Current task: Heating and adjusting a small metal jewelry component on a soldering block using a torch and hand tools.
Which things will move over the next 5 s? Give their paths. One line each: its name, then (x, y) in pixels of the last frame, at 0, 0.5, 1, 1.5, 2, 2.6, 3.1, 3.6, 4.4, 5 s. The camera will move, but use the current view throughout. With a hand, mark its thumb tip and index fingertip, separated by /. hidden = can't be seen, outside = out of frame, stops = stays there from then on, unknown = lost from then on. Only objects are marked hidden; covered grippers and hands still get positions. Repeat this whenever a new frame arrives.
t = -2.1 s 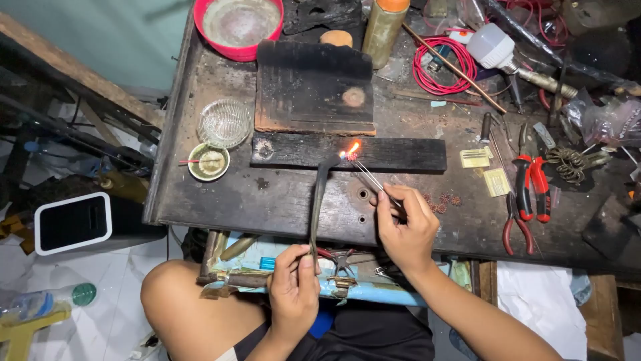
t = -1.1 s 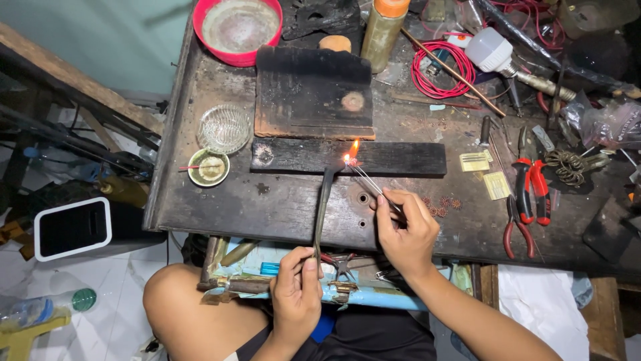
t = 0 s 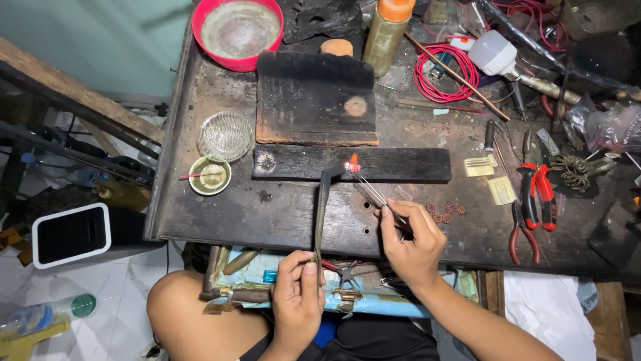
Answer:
gas torch with bent nozzle: (319, 232) (320, 231) (317, 230) (317, 232) (304, 233) (65, 177) hidden hidden hidden hidden
metal tweezers: (380, 201) (379, 201) (379, 201) (379, 201) (378, 200) (378, 203) (377, 205) (374, 210) (313, 171) (316, 164)
left hand: (311, 269)/(314, 257) (312, 268)/(315, 257) (309, 269)/(312, 257) (310, 269)/(313, 257) (299, 272)/(300, 258) (56, 174)/(44, 159) (151, 150)/(158, 150) (287, 218)/(295, 209) (311, 170)/(317, 167) (318, 163)/(320, 160)
right hand: (389, 209)/(389, 209) (388, 208)/(389, 208) (388, 209)/(389, 209) (389, 209)/(389, 208) (389, 209)/(389, 208) (387, 213)/(388, 210) (383, 214)/(386, 215) (375, 220)/(382, 235) (366, 229)/(369, 228) (366, 228)/(366, 228)

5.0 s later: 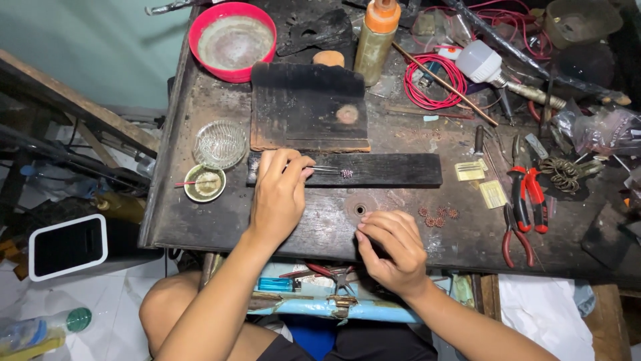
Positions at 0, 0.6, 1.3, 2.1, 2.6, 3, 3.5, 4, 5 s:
metal tweezers: (309, 168) (320, 173) (376, 205) (394, 227) (392, 229) (387, 226) (310, 160) (310, 162) (311, 168)
small metal jewelry piece: (347, 172) (351, 159) (380, 167) (369, 189) (369, 192) (368, 187) (345, 154) (343, 168) (343, 174)
left hand: (310, 168)/(312, 166) (311, 176)/(316, 172) (376, 222)/(376, 229) (408, 244)/(399, 267) (406, 247)/(397, 269) (398, 243)/(390, 264) (298, 161)/(304, 162) (302, 159)/(308, 161) (302, 164)/(309, 165)
right hand: (357, 230)/(357, 230) (356, 232)/(360, 228) (389, 233)/(382, 212) (413, 243)/(402, 236) (413, 245)/(402, 239) (404, 243)/(395, 239) (371, 227)/(369, 223) (371, 227)/(371, 231) (370, 229)/(370, 232)

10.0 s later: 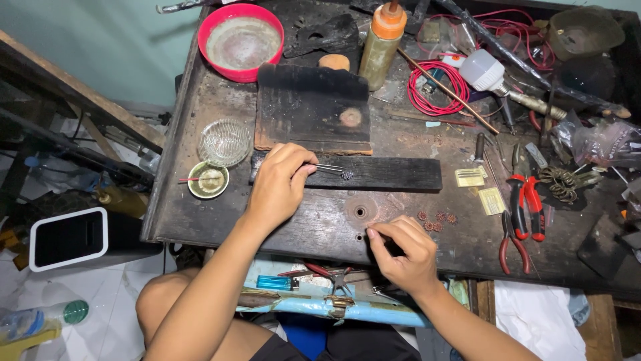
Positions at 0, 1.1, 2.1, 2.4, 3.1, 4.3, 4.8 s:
metal tweezers: (317, 166) (289, 222) (289, 228) (290, 228) (290, 227) (313, 188) (314, 188)
left hand: (314, 165)/(316, 164) (301, 222)/(299, 215) (303, 225)/(300, 224) (303, 225)/(301, 224) (302, 226)/(300, 225) (331, 182)/(329, 183) (332, 183)/(331, 182)
right hand: (371, 228)/(368, 229) (370, 229)/(368, 232) (370, 228)/(368, 232) (370, 228)/(368, 232) (370, 228)/(368, 232) (319, 243)/(331, 193) (316, 245)/(329, 193)

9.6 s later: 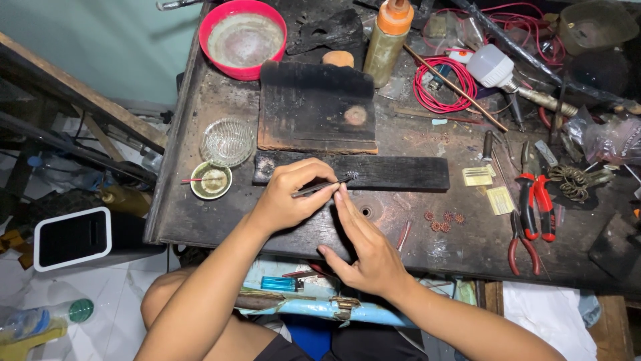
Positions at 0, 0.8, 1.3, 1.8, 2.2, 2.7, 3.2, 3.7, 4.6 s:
metal tweezers: (317, 188) (318, 187) (318, 187) (317, 187) (338, 216) (344, 257) (363, 220) (362, 223) (363, 234)
left hand: (335, 186)/(337, 183) (335, 186)/(337, 184) (335, 186)/(337, 183) (335, 186)/(336, 183) (346, 224)/(339, 219) (343, 251)/(349, 240) (53, 170)/(47, 161) (143, 160)/(142, 154) (250, 302)/(278, 286)
right hand: (320, 246)/(333, 195) (320, 246)/(333, 194) (321, 246)/(333, 195) (321, 247)/(333, 195) (345, 241)/(343, 214) (353, 247)/(350, 226) (364, 237)/(373, 222) (361, 239)/(374, 223) (291, 305)/(279, 275)

